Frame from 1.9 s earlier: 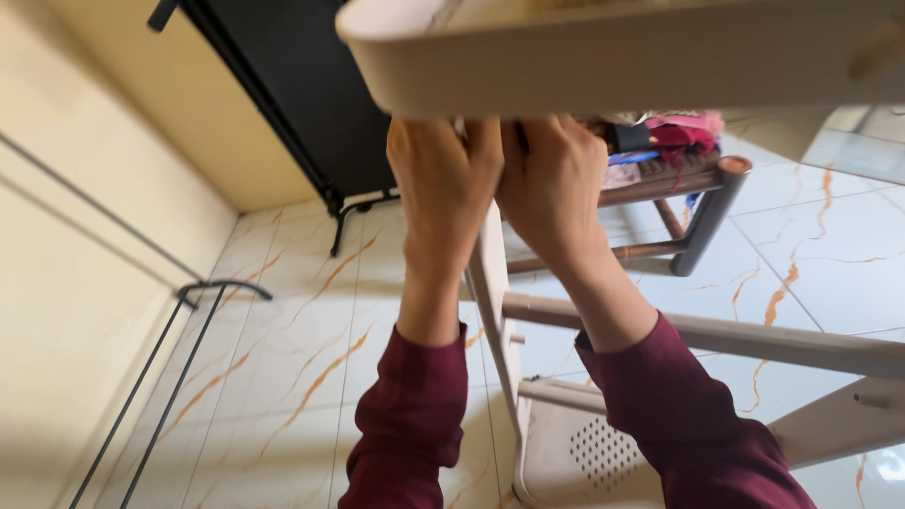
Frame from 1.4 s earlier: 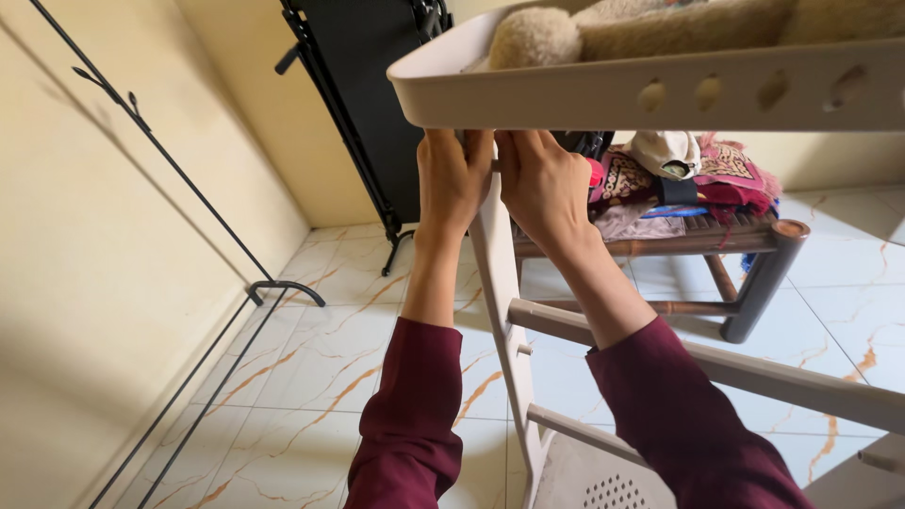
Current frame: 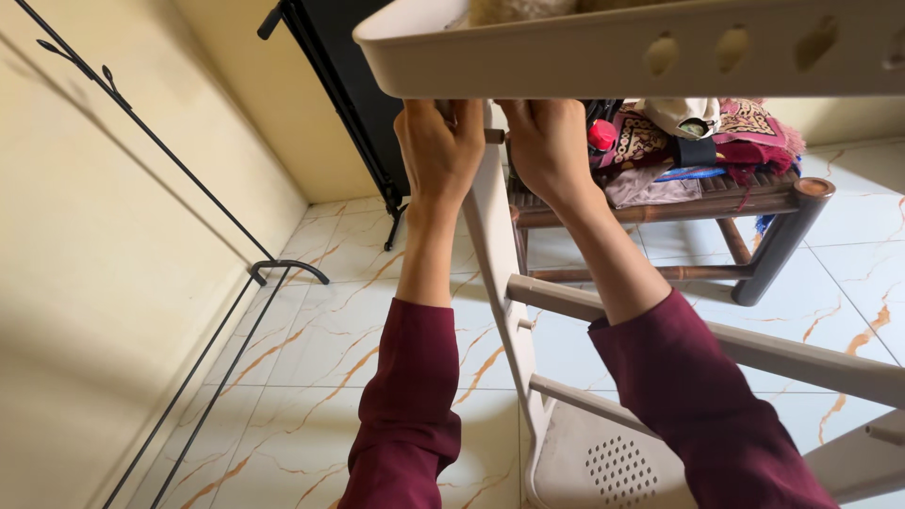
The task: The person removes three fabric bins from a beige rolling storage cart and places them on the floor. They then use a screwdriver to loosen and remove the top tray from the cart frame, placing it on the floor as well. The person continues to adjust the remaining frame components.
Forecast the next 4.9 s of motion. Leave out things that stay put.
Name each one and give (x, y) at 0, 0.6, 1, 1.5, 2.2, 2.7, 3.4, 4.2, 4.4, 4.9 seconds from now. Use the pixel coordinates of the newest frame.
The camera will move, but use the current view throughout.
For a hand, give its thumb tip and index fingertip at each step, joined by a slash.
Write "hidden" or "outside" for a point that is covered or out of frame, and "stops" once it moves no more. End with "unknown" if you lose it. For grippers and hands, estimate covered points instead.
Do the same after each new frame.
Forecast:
small dark-handled screwdriver: hidden (552, 133) (516, 142) hidden hidden (497, 104) (479, 86) (536, 113) (535, 114) hidden
left hand: (471, 79)/(451, 81) (427, 94)/outside (361, 36)/(412, 24) outside/(408, 35) outside/(417, 13) outside outside outside outside outside
right hand: (507, 81)/(506, 100) (524, 106)/(522, 107) (494, 123)/(488, 112) (464, 110)/(460, 84) (490, 84)/(491, 82) (484, 98)/(483, 87) (478, 98)/(486, 94) (509, 82)/(508, 90) (510, 82)/(509, 92) (504, 77)/(501, 71)

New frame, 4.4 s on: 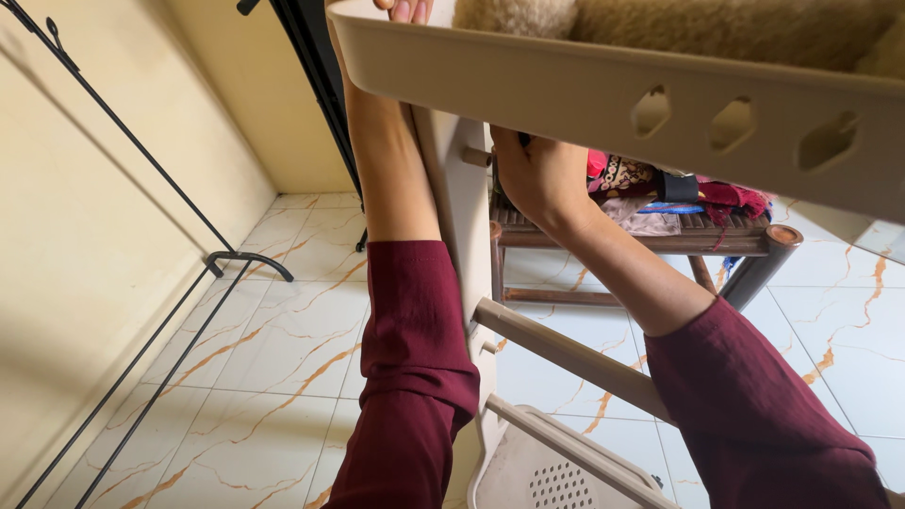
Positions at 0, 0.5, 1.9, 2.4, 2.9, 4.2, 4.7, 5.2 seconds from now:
beige plastic cart tray: (665, 92) (666, 77) hidden hidden (848, 102) (825, 117) (830, 97) (835, 74)
small dark-handled screwdriver: (523, 140) hidden (480, 131) (488, 132) (569, 147) outside outside outside
right hand: (498, 106)/(497, 116) (493, 101)/(490, 95) (419, 192)/(482, 109) (423, 196)/(485, 146) (510, 186)/(572, 158) outside outside outside

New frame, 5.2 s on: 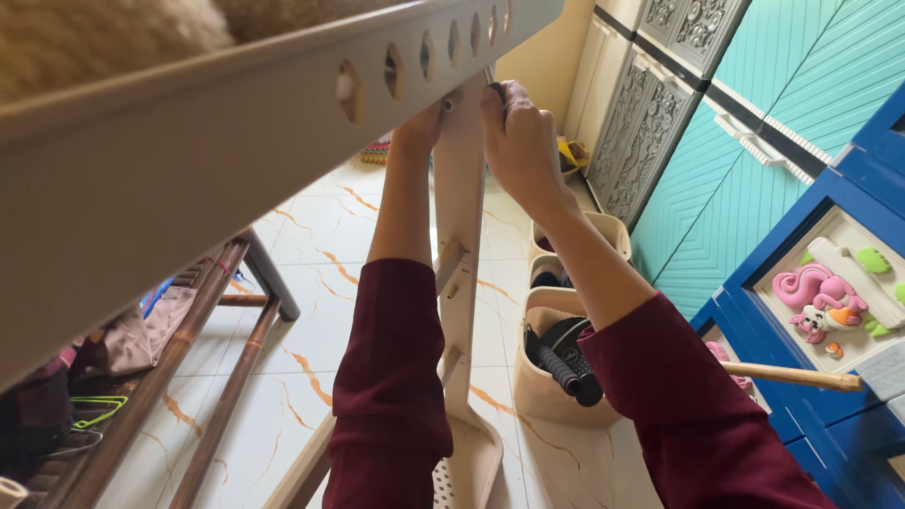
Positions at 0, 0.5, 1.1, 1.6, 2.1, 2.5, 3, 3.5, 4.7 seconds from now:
beige plastic cart tray: (226, 127) (249, 114) (261, 140) (255, 138) (280, 127) (347, 191) stops
small dark-handled screwdriver: (496, 91) (504, 92) (487, 90) (474, 88) (478, 127) (508, 187) (556, 432) outside (382, 283)
left hand: (436, 90)/(440, 66) (425, 66)/(425, 37) (422, 70)/(419, 45) (423, 68)/(417, 45) (424, 73)/(414, 53) (427, 175)/(420, 157) (397, 502)/(439, 431) outside (334, 185)/(369, 195)
right hand: (489, 96)/(490, 107) (493, 89)/(491, 101) (463, 79)/(465, 81) (463, 69)/(457, 84) (474, 117)/(472, 129) (509, 191)/(506, 202) (559, 367)/(519, 359) outside (372, 287)/(376, 285)

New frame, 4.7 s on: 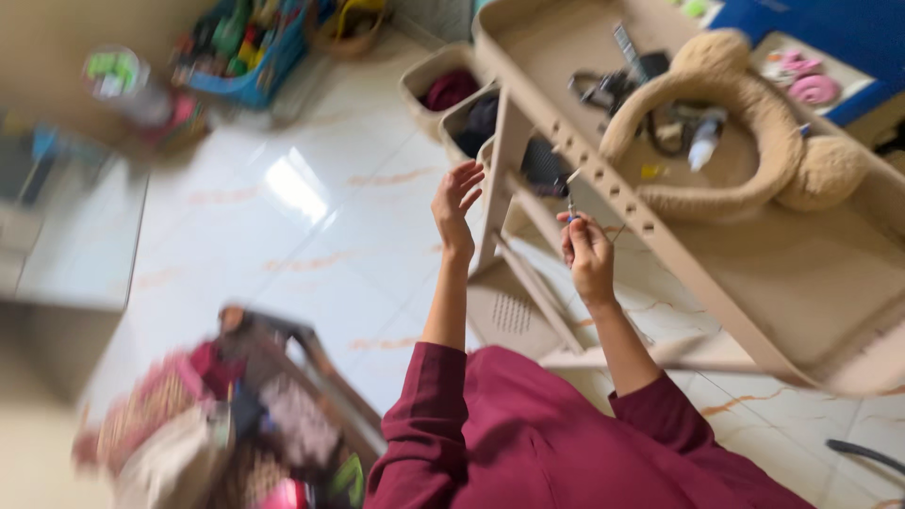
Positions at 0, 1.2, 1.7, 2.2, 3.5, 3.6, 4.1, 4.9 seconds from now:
beige plastic cart tray: (714, 177) (714, 177) (714, 177) (714, 177) (622, 42) (624, 43) (600, 35) (609, 43)
small dark-handled screwdriver: (573, 215) (614, 22) (607, 24) (581, 57) (575, 59) (574, 58) (579, 59) (580, 42)
left hand: (450, 179)/(471, 167) outside outside (565, 7)/(602, 11) (536, 28)/outside (538, 33)/outside outside outside
right hand: (574, 222)/(561, 220) (607, 19)/(617, 13) (598, 22)/(607, 19) (574, 64)/(581, 73) (567, 52)/(571, 54) (566, 56)/(571, 51) (570, 54)/(573, 48) (571, 52)/(574, 66)

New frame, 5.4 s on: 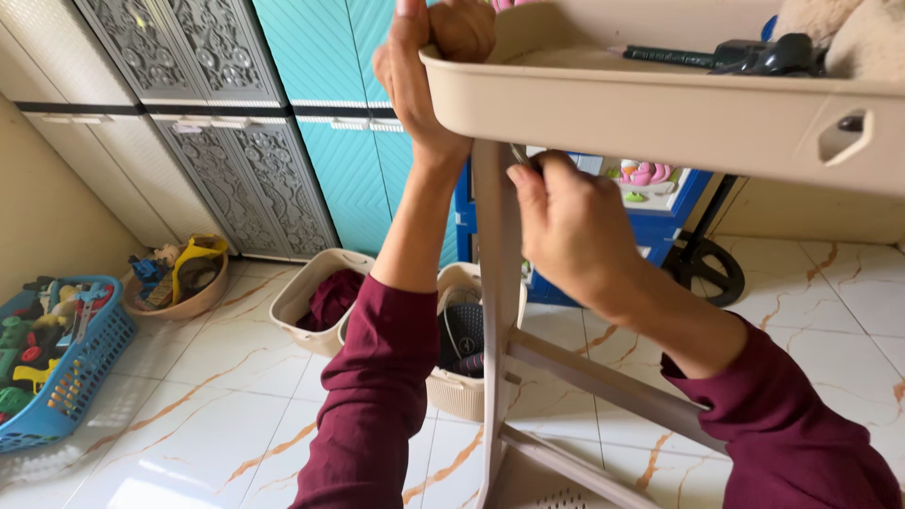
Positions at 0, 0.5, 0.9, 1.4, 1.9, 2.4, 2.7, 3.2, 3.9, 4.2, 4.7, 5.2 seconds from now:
beige plastic cart tray: (693, 92) (670, 116) (679, 116) (693, 117) (688, 123) (668, 113) (670, 120) (682, 109) (674, 110) (679, 109) (695, 99) (682, 119)
left hand: (402, 12)/(451, 71) (477, 47)/(444, 21) (474, 50)/(455, 25) (390, 23)/(426, 90) (450, 42)/(437, 9) (458, 51)/(425, 10) (455, 47)/(426, 9) (433, 41)/(454, 53) (449, 37)/(461, 45) (425, 26)/(455, 31) (386, 21)/(432, 83) (419, 39)/(432, 28)
right hand: (511, 170)/(525, 184) (574, 161)/(569, 174) (552, 157)/(543, 164) (526, 168)/(525, 170) (532, 164)/(524, 167) (536, 173)/(537, 175) (519, 180)/(525, 182) (506, 174)/(514, 187) (524, 167)/(532, 180) (512, 173)/(531, 182) (509, 162)/(513, 200) (519, 165)/(519, 193)

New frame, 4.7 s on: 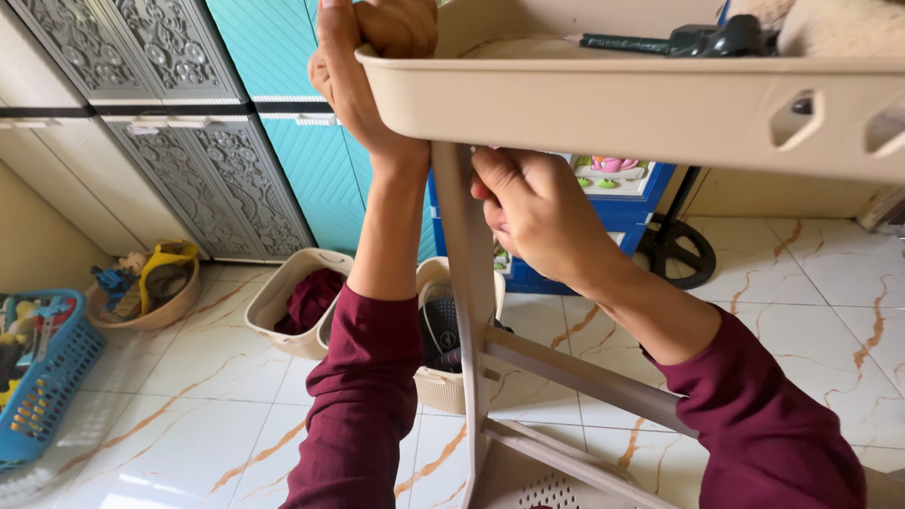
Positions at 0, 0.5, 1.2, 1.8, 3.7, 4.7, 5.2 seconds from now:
beige plastic cart tray: (665, 85) (654, 106) (644, 123) (638, 117) hidden hidden outside
small dark-handled screwdriver: (478, 153) hidden hidden hidden (613, 375) (546, 280) (425, 111)
left hand: (332, 8)/(390, 74) (371, 26)/(386, 14) (354, 23)/(405, 81) (354, 26)/(394, 61) unknown
right hand: (478, 156)/(485, 195) (488, 158)/(491, 188) (530, 179)/(521, 181) (529, 180)/(525, 182) (578, 383)/(628, 392) (343, 59)/outside (409, 131)/(439, 68)

